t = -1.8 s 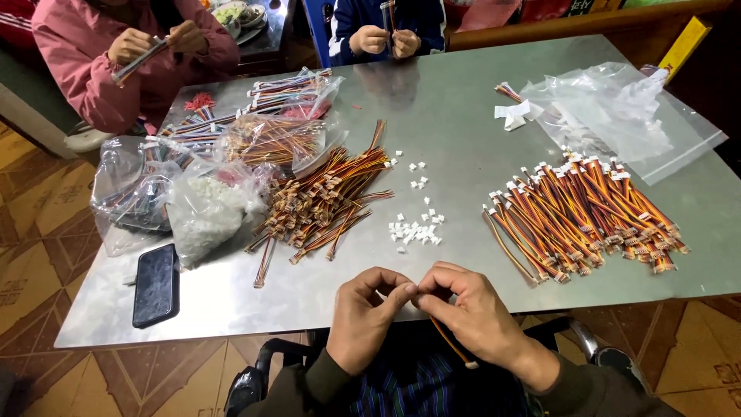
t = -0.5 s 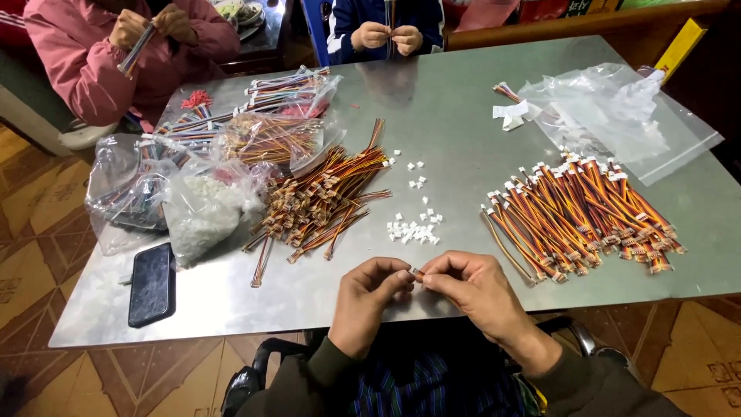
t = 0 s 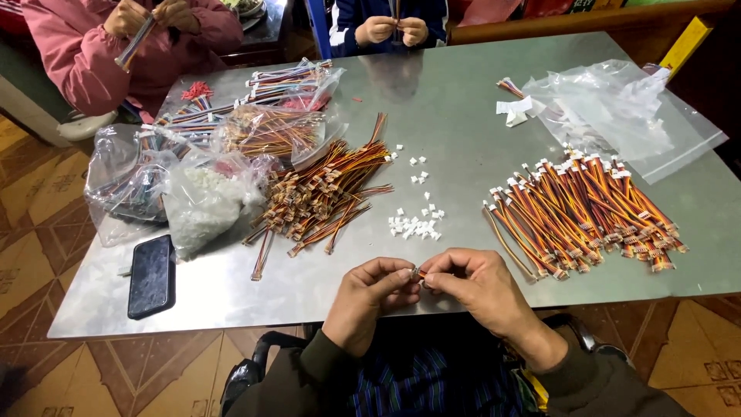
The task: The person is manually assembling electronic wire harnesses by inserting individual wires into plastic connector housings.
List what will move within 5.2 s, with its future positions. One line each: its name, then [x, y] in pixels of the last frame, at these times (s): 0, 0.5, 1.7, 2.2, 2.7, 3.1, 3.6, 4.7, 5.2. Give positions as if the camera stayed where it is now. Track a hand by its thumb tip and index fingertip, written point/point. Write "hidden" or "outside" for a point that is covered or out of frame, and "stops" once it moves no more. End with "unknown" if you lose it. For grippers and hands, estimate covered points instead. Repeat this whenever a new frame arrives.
orange-red wire harness: [428, 283] [428, 285] [427, 286] [424, 288] [423, 290] [470, 256] [514, 239] stops
orange-red wire harness: hidden hidden hidden hidden hidden hidden [347, 233] [430, 273] [421, 318]
orange-red wire harness: hidden hidden hidden hidden hidden hidden [350, 230] [333, 238] [333, 238]
orange-red wire harness: hidden hidden hidden hidden hidden hidden [353, 232] [337, 240] [337, 240]
small white connector housing: [413, 271] [413, 275] [415, 278] [415, 279] [410, 282] [445, 242] [485, 209] stops
left hand: [411, 275]/[413, 271] [411, 274]/[415, 271] [411, 277]/[416, 275] [411, 274]/[414, 281] [406, 271]/[409, 282] [356, 254]/[347, 237] [339, 257]/[336, 245] [426, 317]/[414, 280] [413, 279]/[411, 274]
right hand: [427, 278]/[428, 286] [421, 283]/[422, 290] [421, 281]/[420, 292] [414, 288]/[417, 291] [412, 289]/[413, 295] [450, 253]/[450, 249] [462, 241]/[457, 233] [429, 260]/[430, 259] [408, 284]/[417, 292]

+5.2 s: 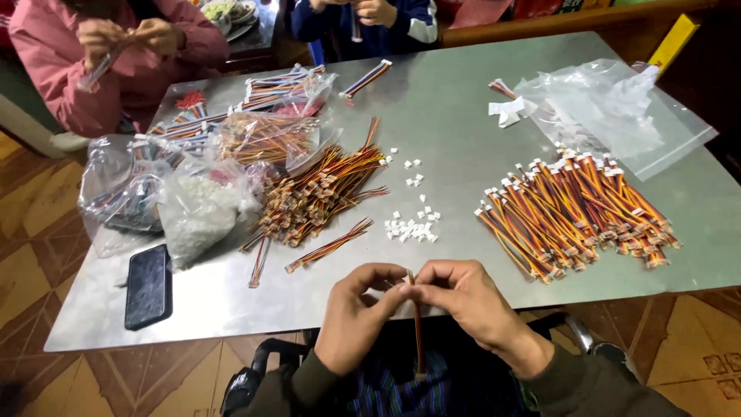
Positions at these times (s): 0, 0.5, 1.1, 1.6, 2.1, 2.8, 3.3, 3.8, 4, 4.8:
orange-red wire harness: [418, 324] [425, 336] [472, 288] [465, 291] [423, 290] [424, 295] [457, 315] [426, 297] stops
small white connector housing: hidden hidden hidden [396, 257] [403, 279] [407, 283] [413, 291] [409, 288] stops
left hand: [409, 286]/[407, 280] [414, 292]/[406, 299] [414, 258]/[400, 242] [398, 257]/[396, 253] [399, 277]/[401, 274] [402, 279]/[410, 278] [405, 290]/[413, 283] [404, 286]/[411, 284] stops
right hand: [404, 291]/[414, 299] [411, 305]/[409, 310] [440, 259]/[440, 261] [436, 271]/[433, 270] [416, 286]/[413, 289] [415, 288]/[417, 297] [420, 293]/[422, 303] [418, 290]/[418, 301] [416, 291]/[415, 299] [413, 289]/[413, 295]

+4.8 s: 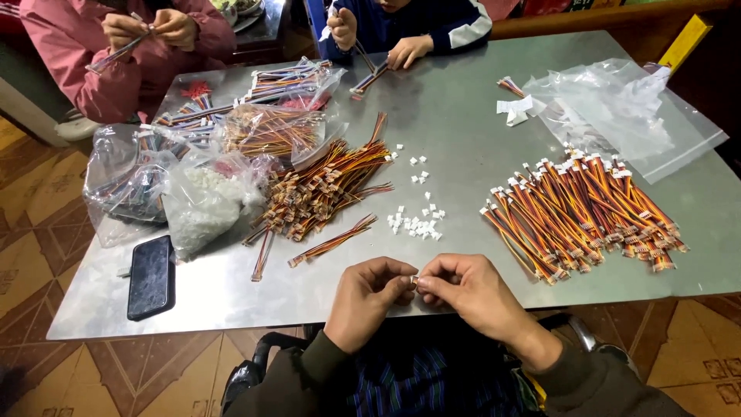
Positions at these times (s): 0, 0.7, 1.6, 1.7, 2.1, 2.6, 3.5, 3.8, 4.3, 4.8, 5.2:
orange-red wire harness: [428, 287] [438, 290] [509, 242] stops
orange-red wire harness: [332, 240] [332, 240] [371, 233] [395, 230] [428, 242] [437, 283] [469, 282] [471, 279] [455, 280] [428, 281] [429, 284]
small white connector housing: [413, 279] [417, 280] [483, 210] stops
left hand: [409, 277]/[417, 275] [404, 282]/[408, 271] [373, 263]/[370, 261] [396, 270]/[396, 270] [423, 288]/[417, 297] [433, 333]/[428, 337] [420, 255]/[400, 237] [401, 230]/[389, 227] [406, 261]/[404, 257] [408, 267]/[417, 269] [408, 271]/[418, 270]
right hand: [417, 284]/[417, 290] [419, 278]/[420, 283] [437, 264]/[431, 260] [417, 272]/[410, 259] [416, 269]/[421, 276] [436, 252]/[438, 254] [437, 259]/[436, 259] [440, 258]/[440, 257] [430, 268]/[429, 267] [424, 279]/[422, 285] [423, 280]/[426, 291]

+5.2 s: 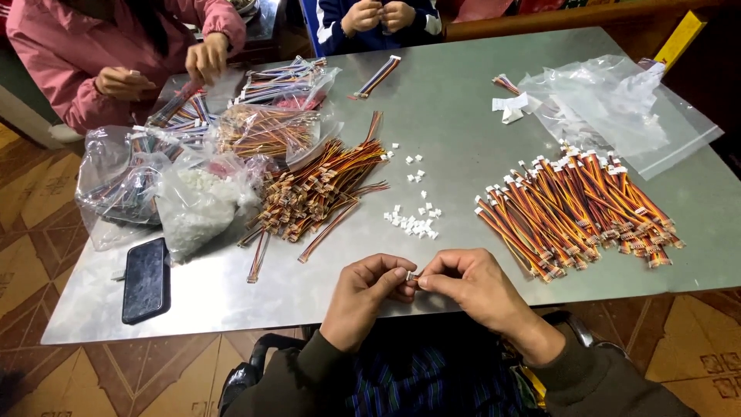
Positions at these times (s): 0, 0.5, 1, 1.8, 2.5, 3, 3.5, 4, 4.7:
orange-red wire harness: [425, 284] [418, 275] [405, 261] [403, 263] [404, 268] [401, 270] [448, 248] hidden hidden
orange-red wire harness: [329, 231] [329, 231] [329, 231] [329, 231] [329, 231] [329, 231] [329, 231] [318, 247] [414, 249]
small white connector housing: [411, 276] [402, 269] [379, 254] [377, 258] [377, 262] [373, 266] [412, 245] [470, 215] [470, 215]
left hand: [405, 271]/[414, 270] [394, 269]/[404, 261] [386, 258]/[392, 248] [385, 260]/[392, 252] [386, 264]/[395, 256] [382, 261]/[388, 254] [347, 255]/[348, 243] [306, 268]/[307, 249] [403, 302]/[386, 297]
right hand: [419, 280]/[423, 290] [410, 272]/[416, 281] [398, 257]/[391, 262] [394, 263]/[391, 262] [397, 267]/[392, 268] [393, 272]/[391, 271] [420, 245]/[424, 244] [465, 230]/[462, 219] [391, 272]/[403, 283]

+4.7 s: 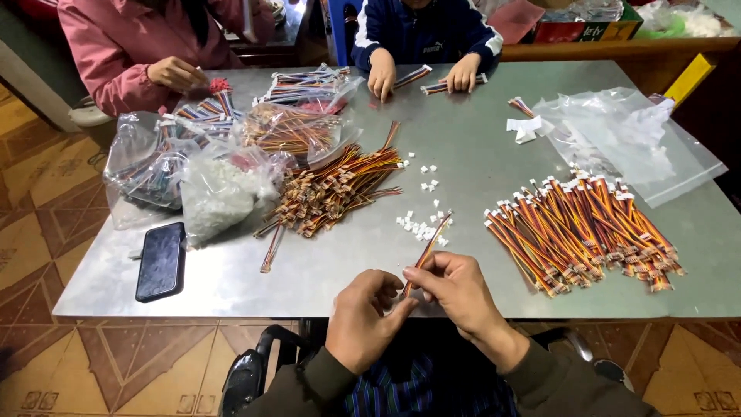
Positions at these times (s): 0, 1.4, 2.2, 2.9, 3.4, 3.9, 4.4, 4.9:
orange-red wire harness: [426, 254] [436, 325] [440, 309] [424, 266] [472, 270] [446, 282] [421, 280] [423, 282]
left hand: [414, 301]/[398, 296] [415, 274]/[410, 284] [408, 268]/[404, 278] [394, 273]/[390, 259] [415, 268]/[420, 258] [400, 270]/[393, 265] [399, 272]/[402, 265] [402, 274]/[407, 270]
right hand: [404, 272]/[415, 284] [415, 289]/[423, 300] [415, 275]/[416, 283] [405, 235]/[404, 235] [444, 257]/[446, 257] [423, 273]/[424, 276] [414, 277]/[414, 288] [416, 279]/[416, 287]

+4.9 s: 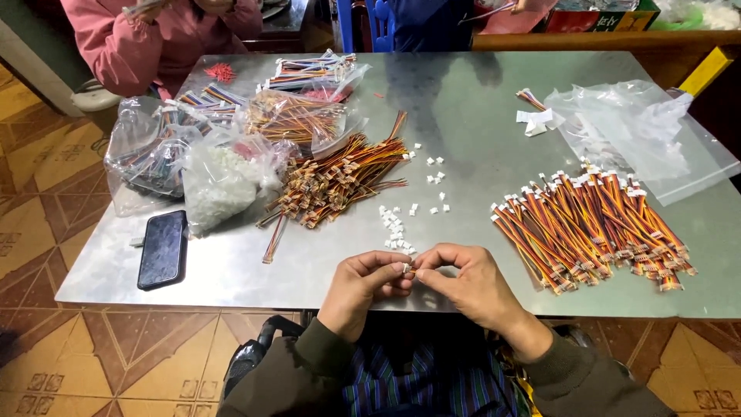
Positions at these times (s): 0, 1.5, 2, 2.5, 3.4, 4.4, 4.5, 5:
orange-red wire harness: [426, 276] [425, 278] [422, 277] [419, 277] [517, 228] stops
small white connector housing: [406, 268] [410, 272] [408, 269] [406, 269] [487, 196] stops
bunch of orange-red wires: [337, 177] [337, 177] [337, 177] [337, 177] [347, 170] [344, 188] stops
left hand: [405, 267]/[410, 263] [405, 272]/[410, 265] [403, 271]/[411, 265] [401, 269]/[406, 262] [344, 182]/[346, 173] [344, 207]/[342, 206] [342, 205]/[338, 204] [333, 208]/[332, 199]
right hand: [419, 273]/[418, 281] [418, 276]/[414, 278] [417, 272]/[410, 276] [409, 275]/[407, 279] [468, 259]/[465, 235] stops

